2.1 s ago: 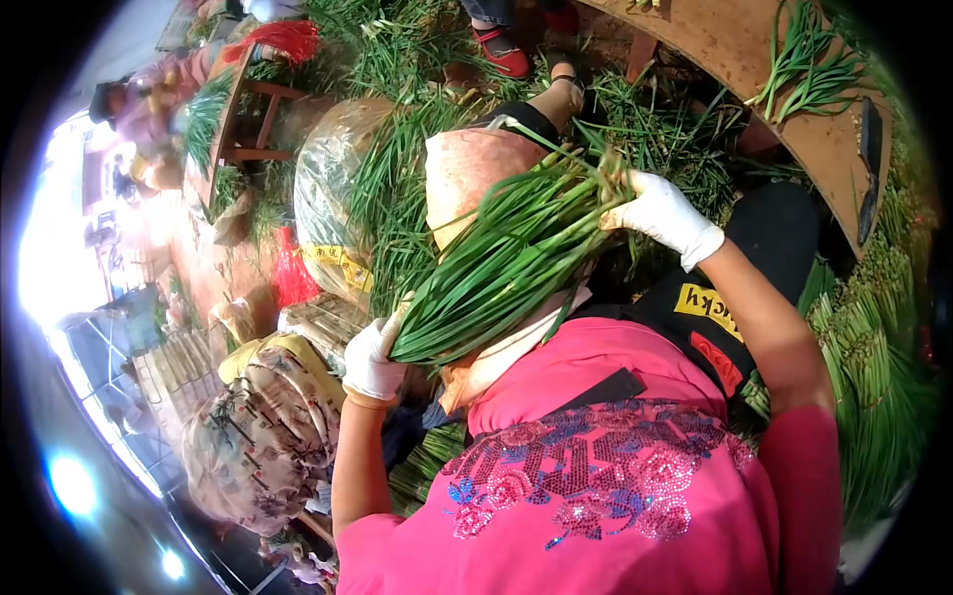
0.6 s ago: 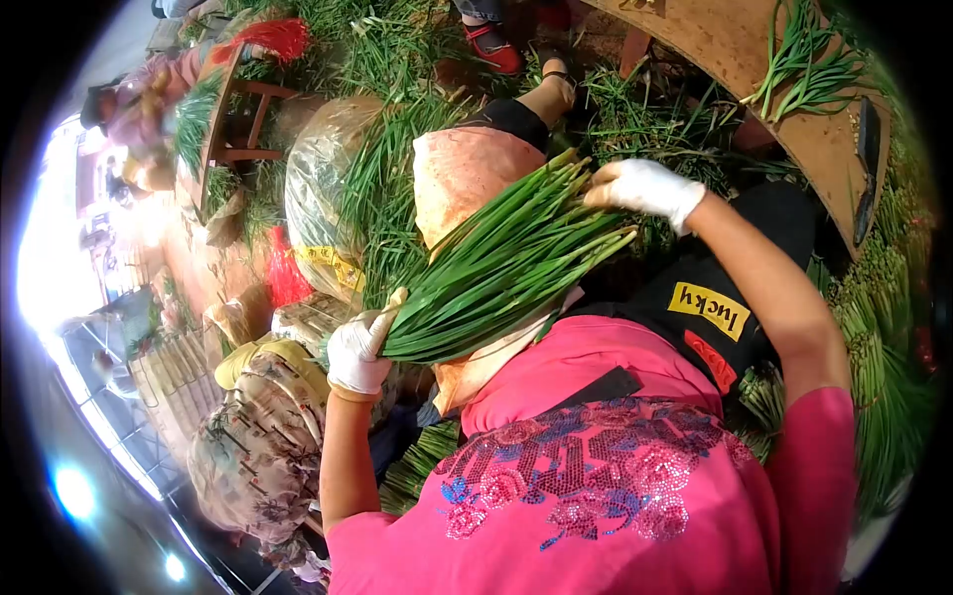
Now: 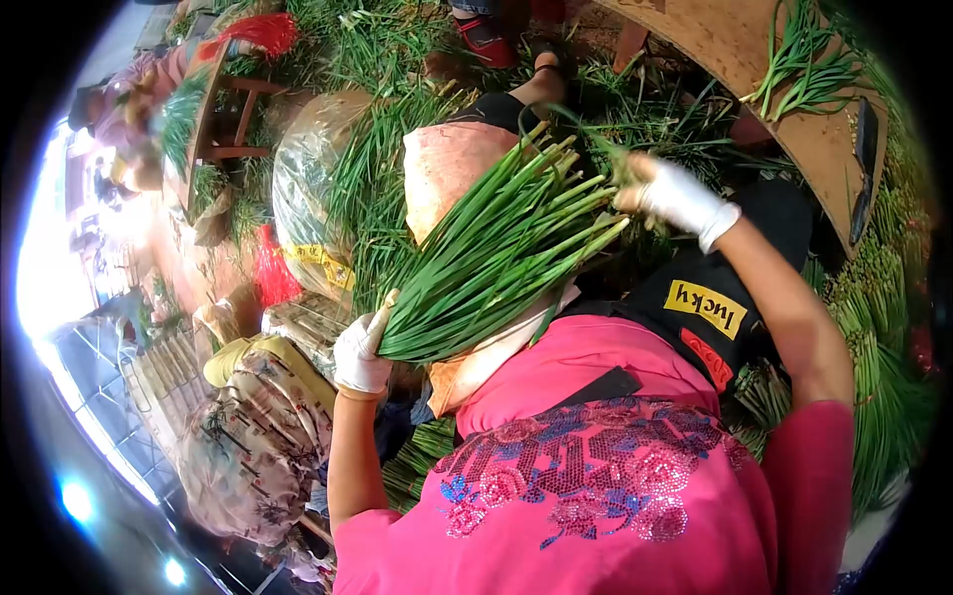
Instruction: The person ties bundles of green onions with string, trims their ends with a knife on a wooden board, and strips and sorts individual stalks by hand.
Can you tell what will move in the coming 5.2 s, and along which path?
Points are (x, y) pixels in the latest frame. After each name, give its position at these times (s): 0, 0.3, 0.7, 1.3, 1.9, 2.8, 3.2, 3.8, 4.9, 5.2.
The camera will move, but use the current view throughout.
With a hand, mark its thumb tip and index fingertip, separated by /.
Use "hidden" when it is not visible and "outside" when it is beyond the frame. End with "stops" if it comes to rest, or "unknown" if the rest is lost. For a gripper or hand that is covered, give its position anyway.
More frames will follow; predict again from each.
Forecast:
bunch of green onions: (494, 256) (493, 259) (493, 262) (486, 262) (492, 263) (486, 273) (487, 264) (488, 265) (456, 265) (458, 239)
left hand: (393, 332)/(393, 302) (396, 339)/(391, 308) (388, 336)/(396, 297) (398, 343)/(391, 309) (417, 355)/(406, 309) (423, 357)/(407, 313) (424, 354)/(407, 309) (423, 353)/(408, 309) (404, 383)/(402, 340) (426, 377)/(443, 351)
right hand: (621, 196)/(623, 176) (664, 136)/(658, 144) (565, 166)/(563, 168) (605, 130)/(598, 134) (552, 232)/(582, 217) (562, 245)/(565, 224) (559, 200)/(559, 214) (556, 231)/(586, 209) (624, 148)/(622, 150) (687, 169)/(695, 180)

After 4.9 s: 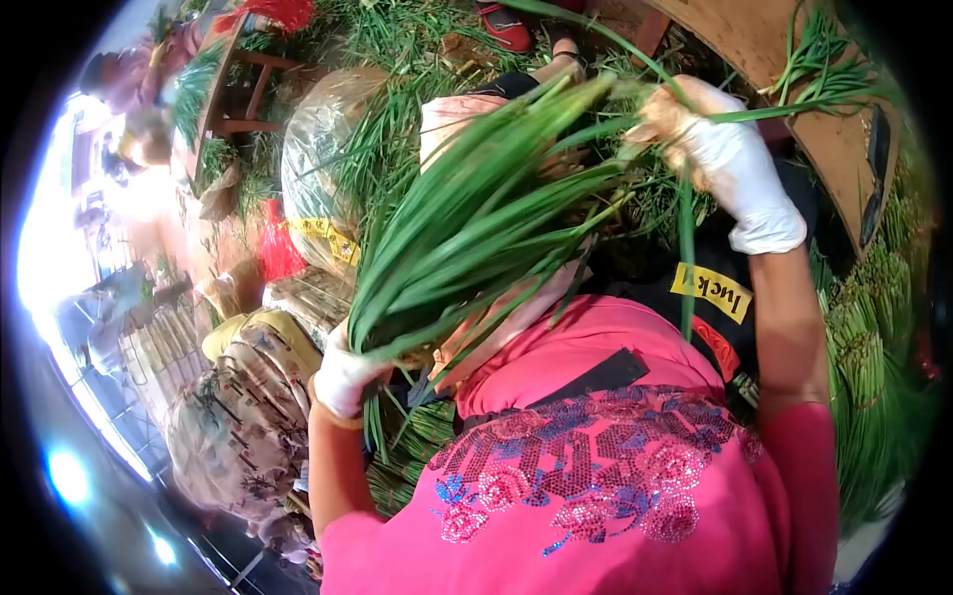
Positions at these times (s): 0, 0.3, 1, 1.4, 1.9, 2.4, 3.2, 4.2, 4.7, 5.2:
bunch of green onions: (469, 223) (469, 210) (479, 215) (474, 211) (476, 209) (484, 222) (489, 220) (486, 219) (485, 225) (487, 238)
left hand: (406, 349)/(407, 305) (428, 349)/(447, 324) (439, 343)/(443, 314) (438, 350)/(440, 328) (435, 347)/(436, 329) (433, 348)/(432, 326) (432, 341)/(432, 320) (433, 336)/(430, 318) (431, 339)/(429, 316) (428, 338)/(427, 306)
right hand: (646, 115)/(642, 120) (703, 152)/(711, 164) (733, 129)/(725, 130) (577, 227)/(575, 205) (623, 148)/(619, 145) (663, 132)/(670, 122) (642, 111)/(649, 115) (615, 174)/(627, 171) (567, 160)/(571, 159) (494, 202)/(518, 184)

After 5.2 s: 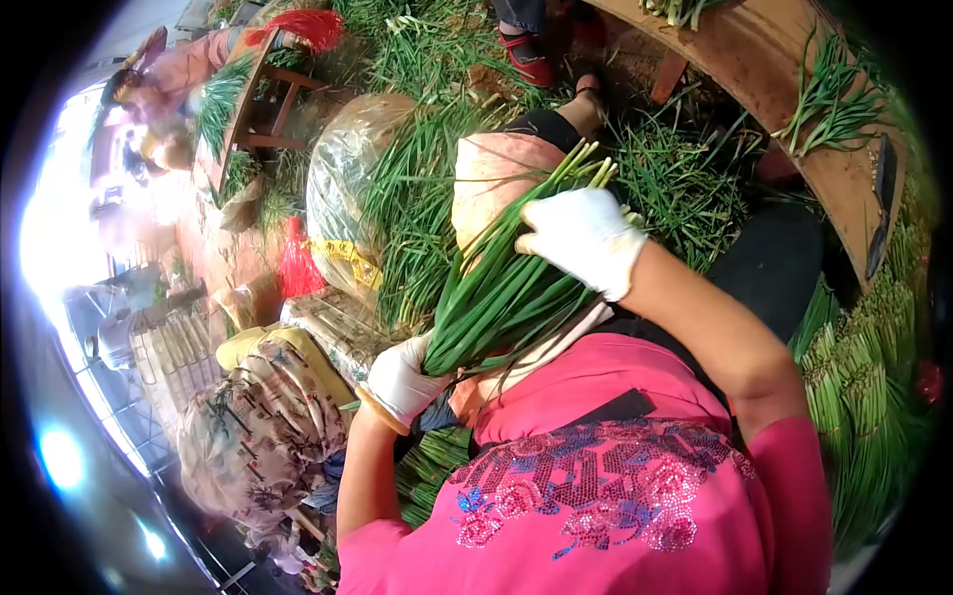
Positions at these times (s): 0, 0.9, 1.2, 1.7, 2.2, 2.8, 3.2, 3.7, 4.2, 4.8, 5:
bunch of green onions: (514, 275) (516, 287) (532, 269) (535, 272) (545, 279) (549, 286) (556, 277) (553, 282) stops
left hand: (453, 367)/(453, 337) (453, 365)/(451, 338) (459, 362)/(455, 331) (451, 366)/(448, 330) (436, 360)/(445, 318) (438, 359)/(450, 319) (434, 357)/(450, 317) (437, 355)/(452, 317) stops
right hand: (523, 242)/(545, 225) (555, 202)/(561, 194) (703, 135)/(706, 131) (695, 117)/(688, 121) (676, 113)/(665, 112) (677, 160)/(672, 169) (639, 205)/(638, 193) (637, 222)/(640, 205) (671, 195)/(669, 191) (691, 157)/(684, 167) (664, 204)/(665, 167)

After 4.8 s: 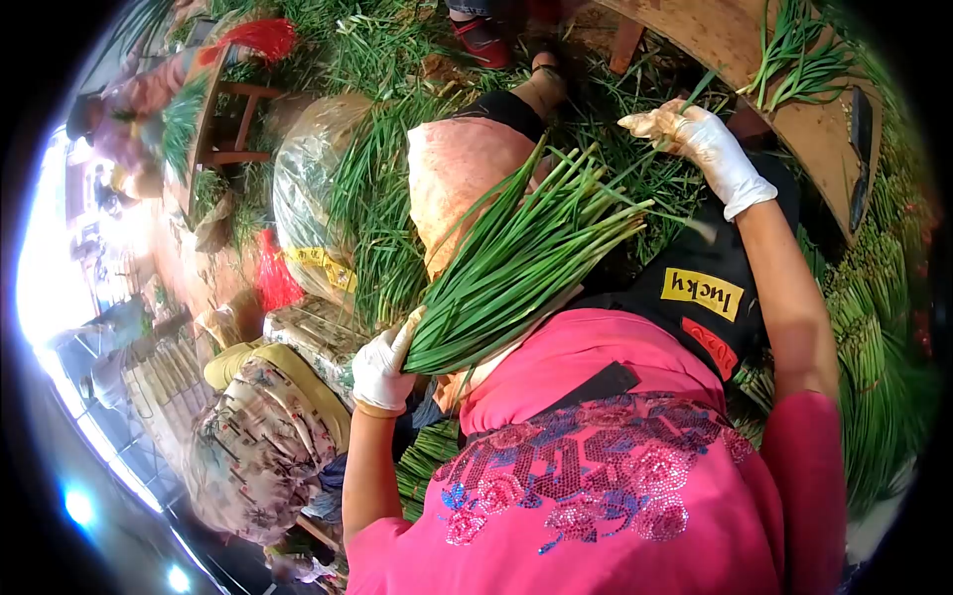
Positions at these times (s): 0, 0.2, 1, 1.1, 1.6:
right hand: (653, 118)/(648, 130) (630, 170)/(628, 133) (635, 170)/(631, 159) (680, 158)/(674, 143) (622, 220)/(614, 210)

